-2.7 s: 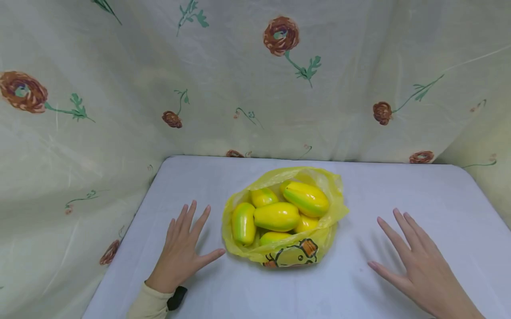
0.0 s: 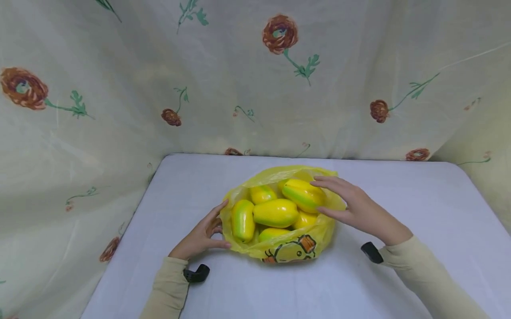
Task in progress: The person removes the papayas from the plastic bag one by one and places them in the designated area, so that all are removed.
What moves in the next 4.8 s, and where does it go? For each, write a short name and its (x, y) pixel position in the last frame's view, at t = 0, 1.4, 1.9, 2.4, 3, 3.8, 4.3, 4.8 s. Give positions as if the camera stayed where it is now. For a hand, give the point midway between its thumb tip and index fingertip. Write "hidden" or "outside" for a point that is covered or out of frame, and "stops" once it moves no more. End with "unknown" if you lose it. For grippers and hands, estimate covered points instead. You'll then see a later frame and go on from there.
yellow-green papaya: (304, 195) (303, 195) (307, 195) (315, 195) (331, 196) (350, 202) (356, 206) (358, 209)
right hand: (316, 195) (304, 194) (308, 193) (316, 192) (334, 192) (351, 197) (356, 199) (357, 202)

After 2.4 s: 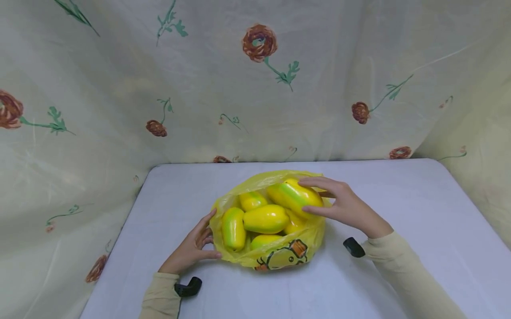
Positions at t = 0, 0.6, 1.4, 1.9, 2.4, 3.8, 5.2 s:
yellow-green papaya: (303, 198) (318, 198) (337, 203) (343, 207) (345, 209) (348, 216) (347, 215)
right hand: (304, 195) (321, 194) (338, 198) (343, 200) (344, 202) (344, 207) (346, 208)

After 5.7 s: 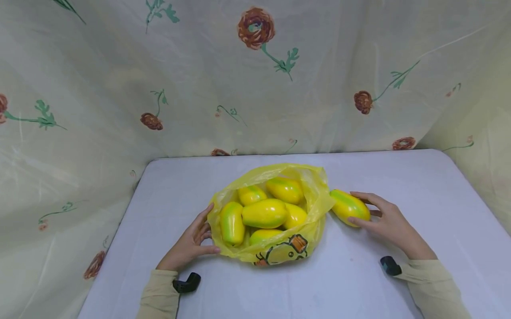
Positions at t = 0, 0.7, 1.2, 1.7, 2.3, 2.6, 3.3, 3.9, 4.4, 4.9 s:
right hand: (348, 202) (348, 202) (348, 201) (355, 198) (347, 191) (335, 194) (304, 206) (281, 214) (271, 214) (269, 218)

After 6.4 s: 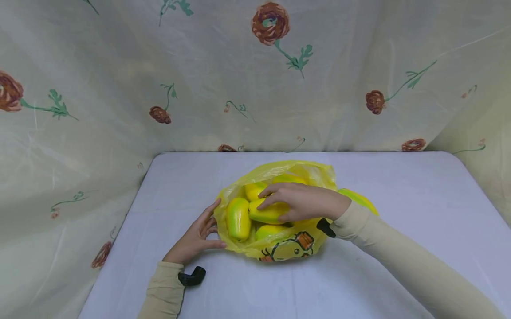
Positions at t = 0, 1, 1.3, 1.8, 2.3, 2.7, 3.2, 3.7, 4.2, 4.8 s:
yellow-green papaya: (271, 210) (280, 202) (286, 197) (294, 188) (304, 182) (317, 177) (330, 178) (350, 178) (365, 181) (379, 185)
right hand: (274, 212) (282, 203) (287, 199) (295, 192) (305, 185) (317, 180) (331, 180) (349, 179) (364, 181) (376, 183)

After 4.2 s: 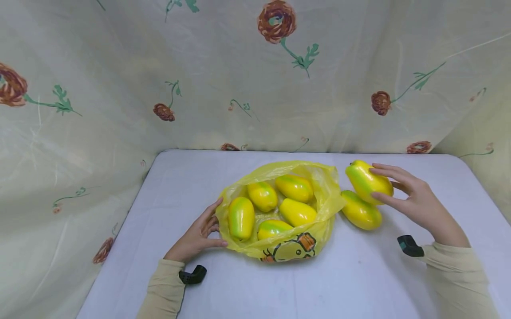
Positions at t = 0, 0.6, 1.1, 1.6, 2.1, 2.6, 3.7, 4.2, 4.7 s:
yellow-green papaya: (370, 183) (384, 187) (385, 191) (384, 194) (382, 199) stops
right hand: (368, 182) (380, 185) (381, 186) (380, 188) (378, 192) (377, 195) (378, 193) (380, 190) (384, 183)

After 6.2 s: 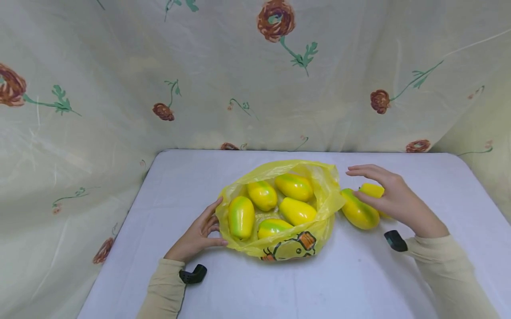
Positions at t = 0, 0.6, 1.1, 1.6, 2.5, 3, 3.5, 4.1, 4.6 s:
right hand: (348, 184) (334, 184) (327, 182) (328, 178) (308, 183) (298, 184) (293, 186) (287, 185) (284, 185)

